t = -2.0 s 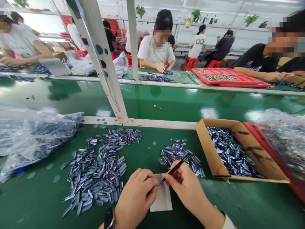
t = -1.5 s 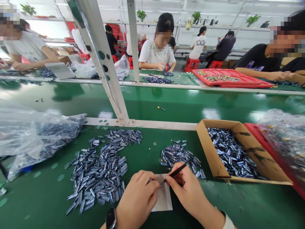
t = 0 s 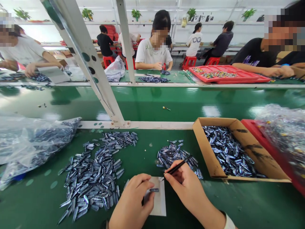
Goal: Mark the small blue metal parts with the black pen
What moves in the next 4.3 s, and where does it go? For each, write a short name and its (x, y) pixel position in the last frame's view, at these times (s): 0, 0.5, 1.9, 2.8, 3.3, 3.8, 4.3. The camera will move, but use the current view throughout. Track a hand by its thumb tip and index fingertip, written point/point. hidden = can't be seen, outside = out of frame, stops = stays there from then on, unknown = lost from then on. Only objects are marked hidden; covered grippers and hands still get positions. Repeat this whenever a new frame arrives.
black pen-like tool: (177, 167) (175, 168) (173, 170) (172, 170) (173, 171) (197, 160) (187, 163)
left hand: (148, 193)/(155, 187) (147, 192)/(153, 196) (149, 191)/(155, 195) (149, 190)/(155, 194) (149, 192)/(157, 196) (118, 171)/(120, 170) (117, 170)/(119, 167)
right hand: (165, 172)/(169, 171) (164, 171)/(169, 170) (164, 175)/(169, 175) (163, 177)/(167, 174) (163, 178)/(166, 176) (181, 160)/(187, 159) (174, 167)/(177, 164)

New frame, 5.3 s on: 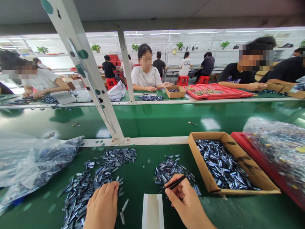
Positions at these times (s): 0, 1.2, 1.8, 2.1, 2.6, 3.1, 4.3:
black pen-like tool: (175, 183) (171, 185) (172, 184) (173, 183) (172, 182) (172, 183) (168, 188)
small blue metal part: hidden (149, 210) (154, 208) stops
left hand: (116, 189)/(119, 186) (142, 210)/(153, 205) (144, 211)/(150, 214) stops
right hand: (166, 188)/(167, 187) (163, 190)/(165, 189) (163, 188)/(166, 189) (163, 187)/(166, 188) (162, 186)/(166, 188) (162, 186)/(167, 187) (162, 193)/(164, 192)

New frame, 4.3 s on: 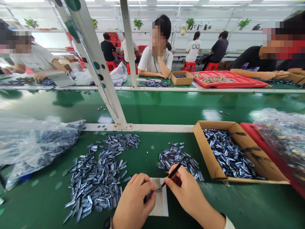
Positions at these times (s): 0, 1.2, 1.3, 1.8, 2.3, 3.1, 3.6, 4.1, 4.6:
black pen-like tool: (172, 173) (192, 164) (185, 166) (189, 163) (178, 170) (176, 170) (172, 174) stops
left hand: (148, 192)/(155, 196) (122, 180)/(127, 183) (124, 179)/(128, 182) (127, 179)/(130, 182) (150, 193)/(155, 193) (149, 193)/(155, 196) stops
right hand: (165, 178)/(168, 176) (178, 166)/(180, 165) (175, 169)/(177, 168) (179, 166)/(180, 164) (168, 174)/(170, 175) (168, 171)/(171, 173) (165, 176)/(168, 177) stops

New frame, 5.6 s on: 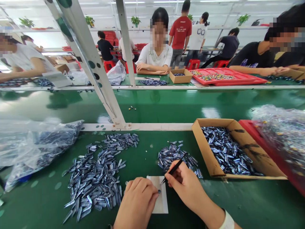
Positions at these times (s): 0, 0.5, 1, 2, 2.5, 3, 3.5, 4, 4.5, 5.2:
black pen-like tool: (174, 169) (172, 169) (171, 173) (171, 174) (193, 160) (179, 166) (174, 170) (173, 170) (172, 173) (172, 173)
left hand: (152, 193)/(156, 196) (149, 192)/(155, 196) (149, 193)/(155, 197) (148, 195)/(157, 194) (128, 187)/(138, 181) (135, 184)/(142, 182) (153, 194)/(158, 195) (151, 195)/(156, 200) stops
right hand: (166, 173)/(169, 173) (164, 173)/(169, 173) (165, 175)/(168, 174) (165, 179)/(166, 178) (178, 163)/(182, 163) (170, 170)/(172, 168) (166, 175)/(168, 174) (166, 174)/(169, 174) (165, 179)/(168, 177) (165, 179)/(168, 177)

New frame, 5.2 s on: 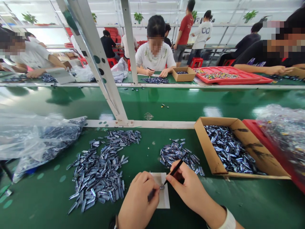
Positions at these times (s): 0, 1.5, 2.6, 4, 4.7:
black pen-like tool: (174, 170) (174, 171) (198, 161) (174, 169) (173, 171)
small blue metal part: hidden hidden (131, 190) (158, 190) (158, 190)
left hand: (152, 190)/(158, 194) (153, 190)/(156, 196) (128, 197)/(127, 186) (150, 191)/(156, 195) (150, 191)/(157, 195)
right hand: (167, 175)/(170, 174) (166, 176)/(169, 175) (182, 162)/(184, 159) (167, 175)/(170, 172) (165, 175)/(170, 175)

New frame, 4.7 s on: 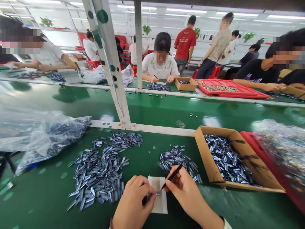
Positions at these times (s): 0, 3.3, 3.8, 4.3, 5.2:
black pen-like tool: (173, 176) (200, 161) (179, 166) (185, 166) (178, 174)
right hand: (164, 179)/(169, 179) (191, 162)/(188, 160) (175, 171)/(175, 165) (179, 169)/(179, 165) (171, 177)/(173, 174)

